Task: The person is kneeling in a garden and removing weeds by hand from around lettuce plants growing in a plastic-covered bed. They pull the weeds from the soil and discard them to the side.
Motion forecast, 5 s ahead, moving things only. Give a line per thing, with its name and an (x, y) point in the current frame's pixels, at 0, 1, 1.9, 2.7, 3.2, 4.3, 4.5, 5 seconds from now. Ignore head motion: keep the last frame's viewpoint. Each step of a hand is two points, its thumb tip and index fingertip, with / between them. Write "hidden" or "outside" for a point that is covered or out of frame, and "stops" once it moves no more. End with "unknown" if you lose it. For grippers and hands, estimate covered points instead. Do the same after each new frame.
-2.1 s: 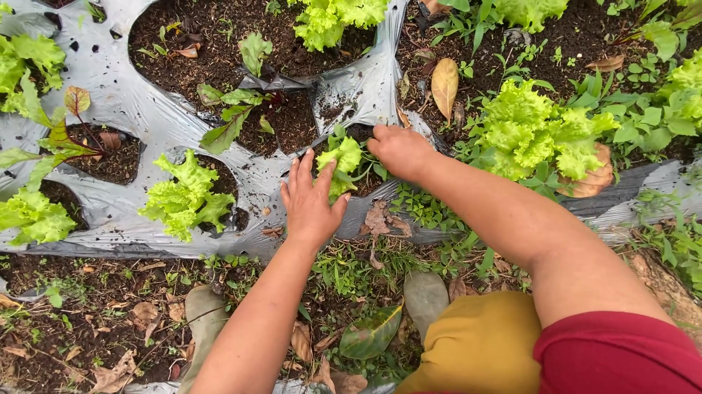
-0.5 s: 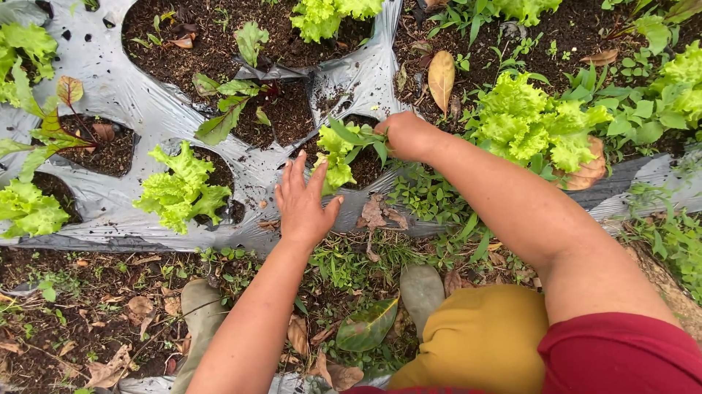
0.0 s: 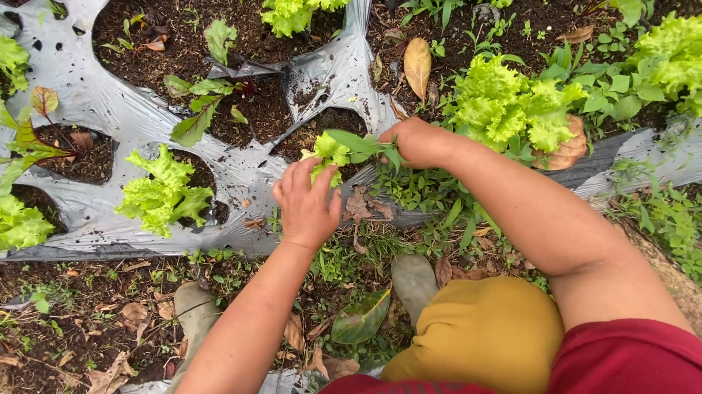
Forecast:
bunch of broad-leaved green weeds: (365, 147) (392, 172) (373, 164) (405, 141) (390, 158) (501, 118) (488, 182) (449, 207)
left hand: (333, 191)/(333, 172) (387, 183)/(385, 178) (370, 185)/(363, 183) (369, 195)/(372, 180) (380, 184)/(375, 173) (429, 150)/(429, 135) (451, 153)/(453, 140) (458, 170)/(450, 162)
right hand: (394, 159)/(387, 162) (418, 196)/(406, 172) (398, 160)/(387, 161) (432, 148)/(424, 150) (415, 143)/(405, 149) (515, 134)/(516, 127) (507, 218)/(512, 207) (462, 229)/(472, 214)

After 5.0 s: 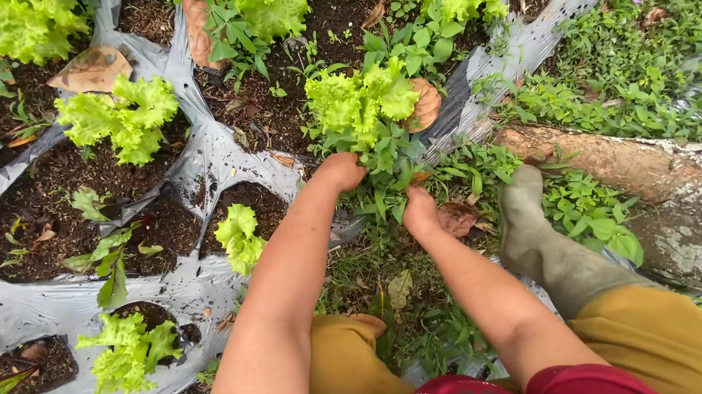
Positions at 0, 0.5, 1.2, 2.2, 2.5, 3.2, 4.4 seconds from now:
bunch of broad-leaved green weeds: (384, 195) (372, 193) (409, 165) (371, 210) (384, 186) (386, 208) (386, 180)
left hand: (362, 169)/(356, 164) (364, 156)/(356, 154) (358, 154)/(356, 151) (377, 170)/(373, 164) (380, 167)/(376, 161) (394, 167)/(399, 161) (373, 156)/(361, 144)
right hand: (405, 206)/(405, 189) (398, 186)/(396, 187) (422, 180)/(419, 178) (389, 195)/(381, 198) (383, 199)/(380, 188) (403, 221)/(398, 195) (399, 188)/(403, 189)

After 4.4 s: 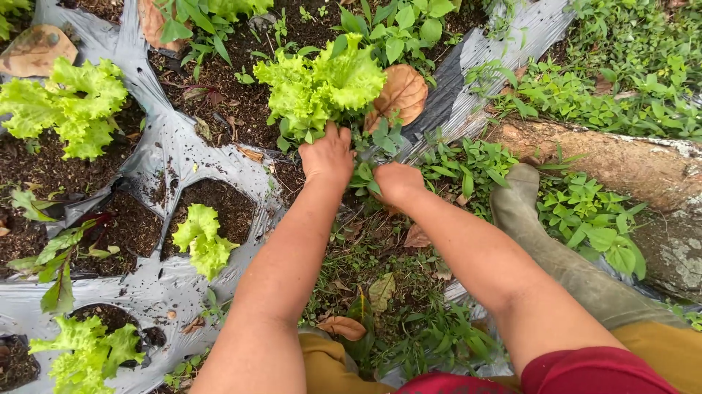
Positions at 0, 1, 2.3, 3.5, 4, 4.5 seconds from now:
bunch of broad-leaved green weeds: (365, 181) (357, 111) (352, 108) (277, 224) (275, 219) (274, 213)
left hand: (351, 154)/(338, 139) (337, 134)/(332, 142) (315, 131)/(309, 112) (273, 148)/(276, 137) (332, 200)/(341, 186) (320, 162)/(318, 120)
right hand: (379, 189)/(384, 190) (368, 134)/(372, 129) (343, 139)/(346, 133) (300, 245)/(285, 200) (364, 142)/(364, 122) (379, 119)/(390, 93)

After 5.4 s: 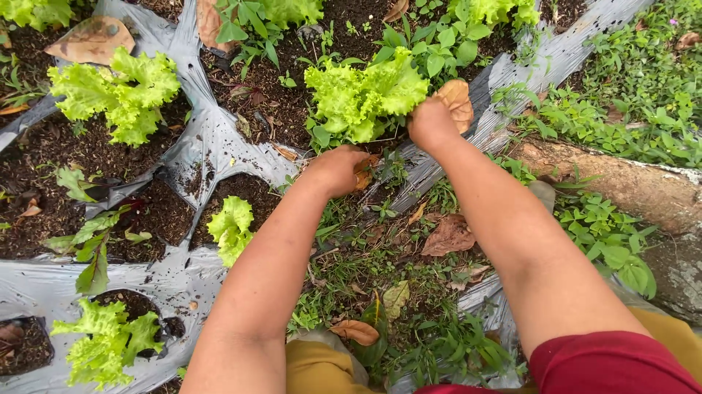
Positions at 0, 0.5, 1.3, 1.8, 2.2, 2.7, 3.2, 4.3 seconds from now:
small-leaved weeds with long pale root: hidden (393, 162) (388, 175) (381, 184) (381, 191) (389, 142) (383, 211) (386, 216)
left hand: (353, 180)/(366, 158) (352, 204)/(360, 175) (371, 180)/(378, 163) (373, 177)/(377, 164) (375, 179)/(375, 166) (374, 177)/(377, 171) (369, 175)/(376, 166) (350, 136)/(360, 129)
right hand: (414, 126)/(421, 123) (412, 152)/(409, 149) (413, 165)/(404, 167) (400, 184)/(400, 187) (397, 184)/(397, 188) (393, 143)/(388, 142) (387, 201)/(386, 204) (391, 200)/(394, 206)

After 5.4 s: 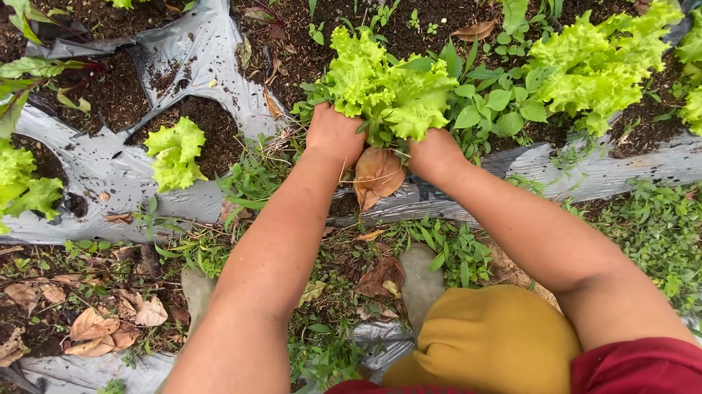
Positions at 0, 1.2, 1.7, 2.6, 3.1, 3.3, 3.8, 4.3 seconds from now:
small-leaved weeds with long pale root: (395, 151) (354, 134) (342, 150) (347, 137) (350, 149) (360, 148) (347, 150) (355, 144)
left hand: (355, 131)/(353, 130) (318, 148)/(318, 150) (313, 154)/(313, 160) (307, 149)/(311, 152) (317, 141)/(317, 141) (320, 155)/(317, 149) (321, 152)/(320, 155) (319, 162)/(319, 167)
right hand: (420, 145)/(423, 143) (364, 147)/(357, 146) (353, 156)/(352, 156) (347, 144)/(351, 139) (353, 158)/(355, 159) (356, 159)/(360, 159) (344, 162)/(351, 155) (352, 154)/(357, 144)

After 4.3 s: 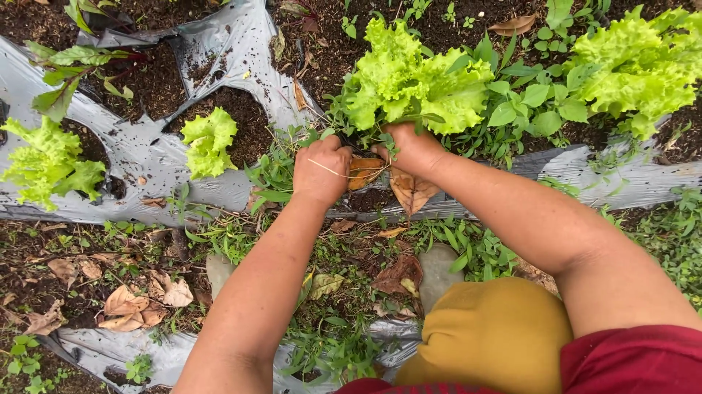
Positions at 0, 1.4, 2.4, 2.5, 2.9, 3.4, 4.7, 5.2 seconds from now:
small-leaved weeds with long pale root: (383, 140) (396, 126) (374, 146) (368, 150) (389, 134) (375, 157) (433, 151) (423, 146)
broad dry brown leaf: (412, 187) (412, 187) (412, 187) (412, 187) (412, 187) (412, 187) (412, 187) (443, 198)
left hand: (345, 157)/(345, 162) (355, 167)/(354, 159) (355, 179)/(354, 180) (355, 182)/(352, 185) (360, 181)/(363, 185) (367, 189)/(363, 193) (430, 196)/(409, 177) (415, 190)/(405, 184)
right hand: (379, 150)/(385, 141) (391, 142)/(394, 134) (385, 166)/(380, 163) (385, 166)/(378, 162) (399, 155)/(392, 147) (375, 140)/(377, 133) (461, 157)/(451, 156) (445, 152)/(436, 143)

